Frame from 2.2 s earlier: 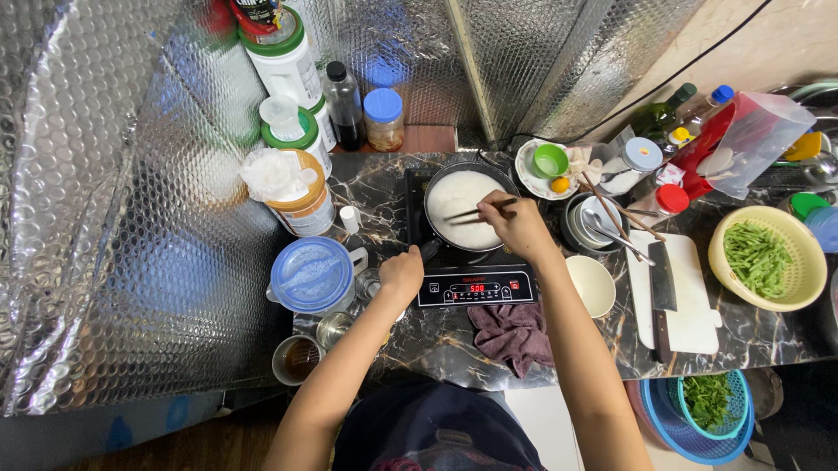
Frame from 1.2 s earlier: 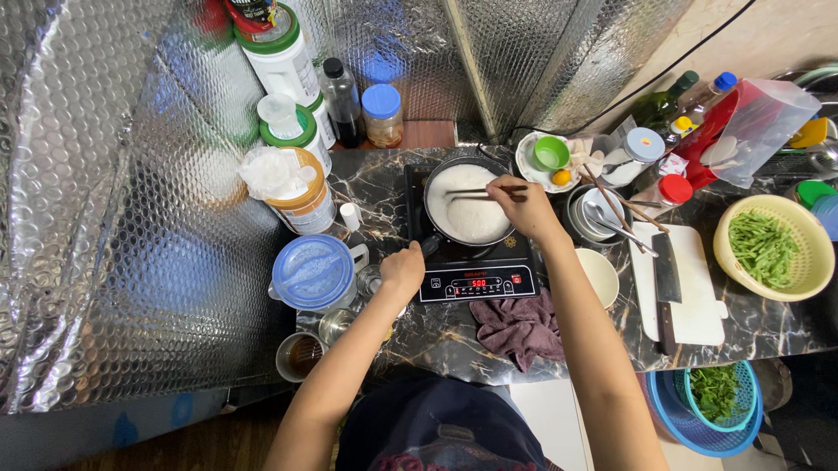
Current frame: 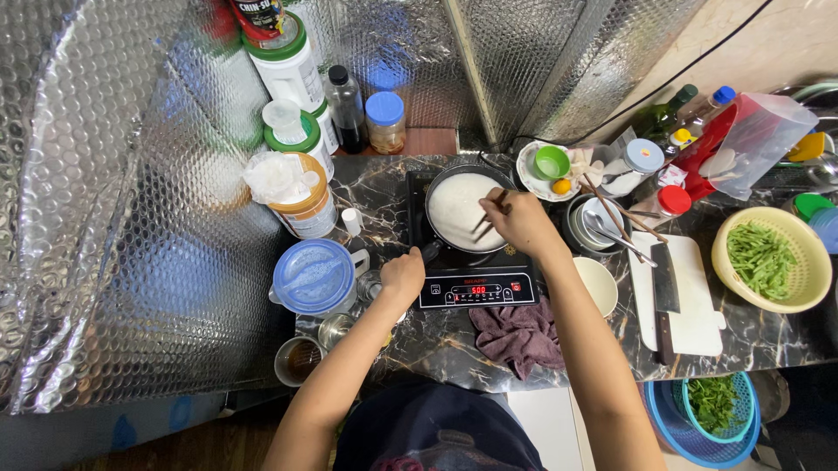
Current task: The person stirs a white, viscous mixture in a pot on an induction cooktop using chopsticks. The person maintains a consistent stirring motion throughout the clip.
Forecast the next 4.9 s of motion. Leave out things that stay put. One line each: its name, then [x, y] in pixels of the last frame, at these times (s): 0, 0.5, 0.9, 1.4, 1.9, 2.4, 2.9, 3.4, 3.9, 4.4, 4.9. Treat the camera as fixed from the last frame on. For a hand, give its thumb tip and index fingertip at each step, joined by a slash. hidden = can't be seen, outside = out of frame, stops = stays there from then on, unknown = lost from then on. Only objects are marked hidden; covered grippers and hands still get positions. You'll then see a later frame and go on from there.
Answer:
pair of dark wooden chopsticks: [490, 216] [483, 213] [483, 214] [472, 211] [517, 176] [486, 201] [499, 209] [513, 207] [512, 209] [519, 181] [540, 186]
right hand: [484, 206]/[488, 206] [483, 204]/[484, 206] [479, 202]/[485, 208] [473, 209]/[474, 209] [517, 167]/[521, 166] [489, 197]/[489, 198] [500, 206]/[500, 204] [509, 205]/[509, 204] [502, 205]/[507, 206] [527, 171]/[525, 174] [560, 166]/[553, 174]

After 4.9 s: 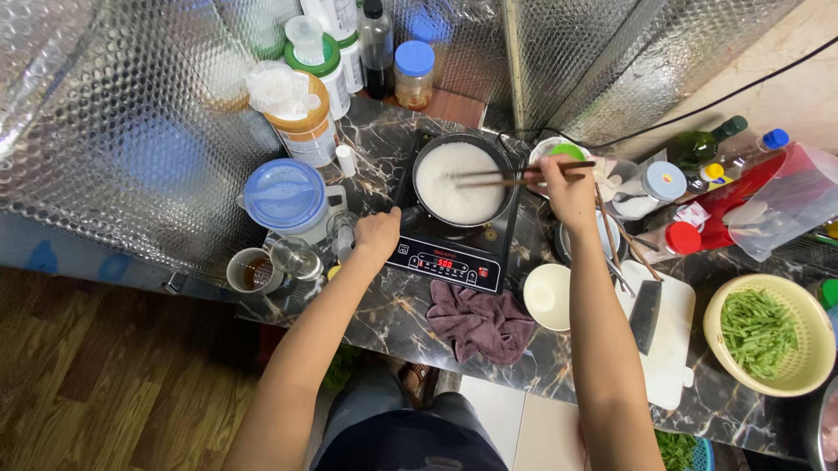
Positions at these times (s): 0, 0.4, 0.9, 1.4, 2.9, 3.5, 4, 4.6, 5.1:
pair of dark wooden chopsticks: [521, 175] [535, 189] [518, 201] [499, 194] [439, 189] [476, 188] [492, 169] [460, 179] [452, 185]
right hand: [546, 160]/[538, 166] [540, 177]/[540, 185] [517, 191]/[519, 197] [501, 188]/[504, 191] [438, 187]/[441, 185] [475, 183]/[477, 183] [498, 161]/[500, 166] [464, 176]/[465, 177] [447, 190]/[451, 190]

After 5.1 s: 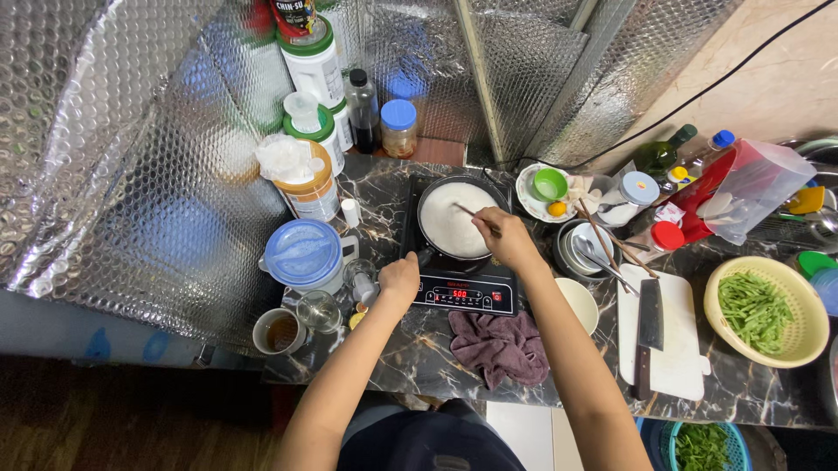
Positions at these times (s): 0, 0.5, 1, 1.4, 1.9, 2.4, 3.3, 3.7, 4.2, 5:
pair of dark wooden chopsticks: [477, 217] [486, 222] [488, 227] [488, 227] [508, 207] [500, 232] [484, 241] [484, 241] [471, 243] [472, 240]
right hand: [473, 222]/[476, 221] [478, 222]/[481, 221] [481, 227]/[484, 226] [483, 226]/[488, 227] [514, 200]/[515, 202] [507, 215]/[501, 222] [480, 236]/[485, 238] [480, 236]/[485, 238] [468, 237]/[472, 240] [470, 231]/[475, 237]

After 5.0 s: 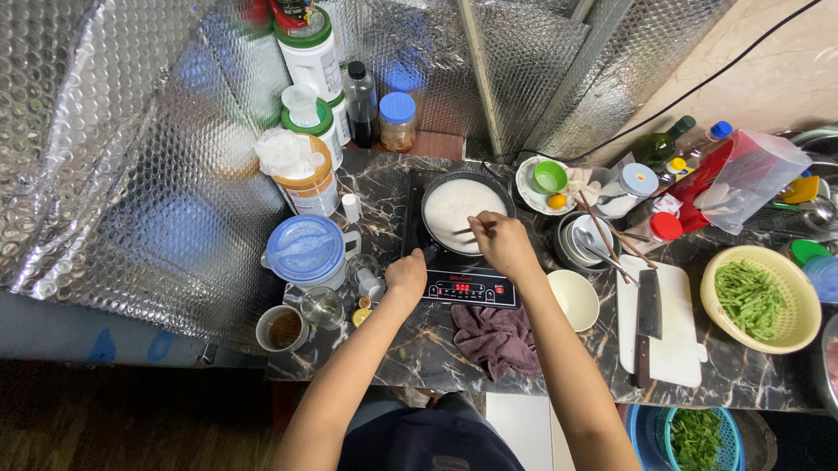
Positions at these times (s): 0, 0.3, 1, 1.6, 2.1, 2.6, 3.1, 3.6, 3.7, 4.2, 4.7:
pair of dark wooden chopsticks: [475, 232] [486, 210] [500, 217] [478, 219] [478, 217] [480, 212] [484, 210] [493, 214] [495, 225] [485, 232] [474, 233]
right hand: [473, 222]/[478, 228] [484, 209]/[488, 210] [507, 201]/[505, 206] [477, 213]/[478, 213] [479, 214]/[481, 213] [478, 212]/[481, 212] [479, 215]/[484, 216] [490, 208]/[495, 214] [492, 212]/[495, 220] [486, 217]/[489, 226] [476, 224]/[481, 233]

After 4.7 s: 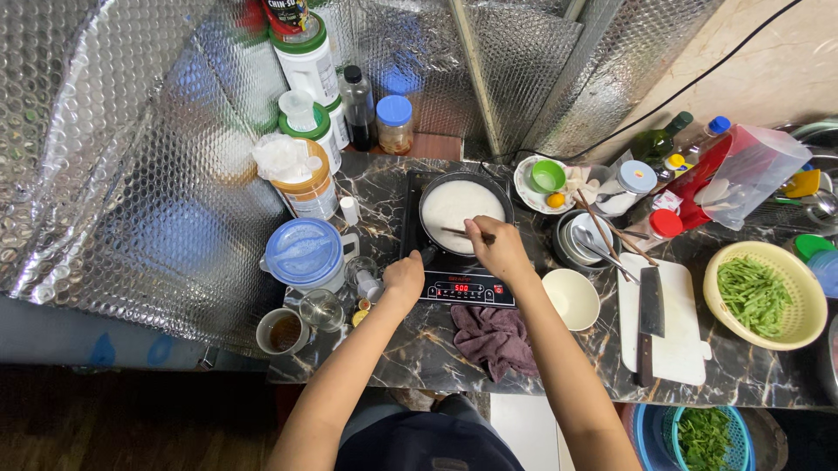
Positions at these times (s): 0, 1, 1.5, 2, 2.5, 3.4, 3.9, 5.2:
pair of dark wooden chopsticks: [467, 234] [473, 215] [477, 216] [482, 219] [482, 222] [490, 215] stops
right hand: [470, 224]/[475, 234] [469, 210]/[477, 217] [472, 210]/[479, 220] [476, 210]/[485, 222] [476, 214]/[484, 225] [485, 201]/[492, 212] [486, 198]/[494, 210] [487, 213]/[489, 217]

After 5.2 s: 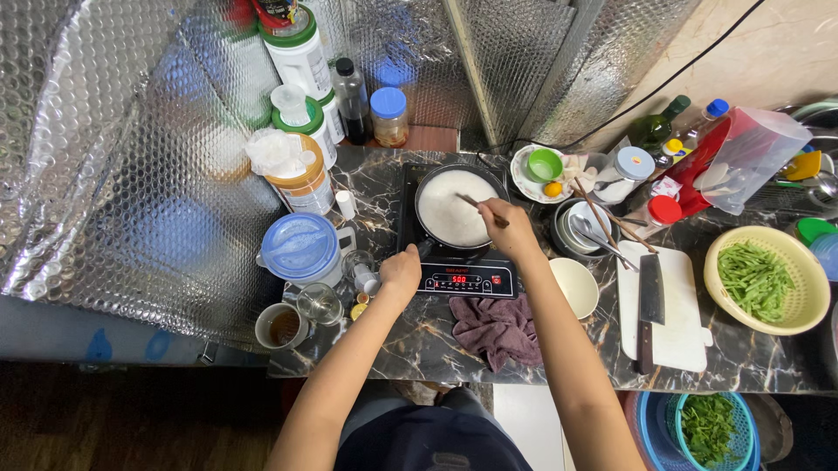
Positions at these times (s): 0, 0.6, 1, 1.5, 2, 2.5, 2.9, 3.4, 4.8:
pair of dark wooden chopsticks: [481, 208] [486, 215] [507, 221] [497, 215] [496, 221] [496, 227] [500, 216] [495, 224] [510, 194]
right hand: [479, 206]/[482, 211] [482, 203]/[491, 213] [526, 189]/[512, 217] [512, 188]/[500, 217] [489, 204]/[485, 223] [499, 200]/[497, 228] [509, 195]/[499, 223] [491, 207]/[487, 231] [524, 161]/[513, 189]

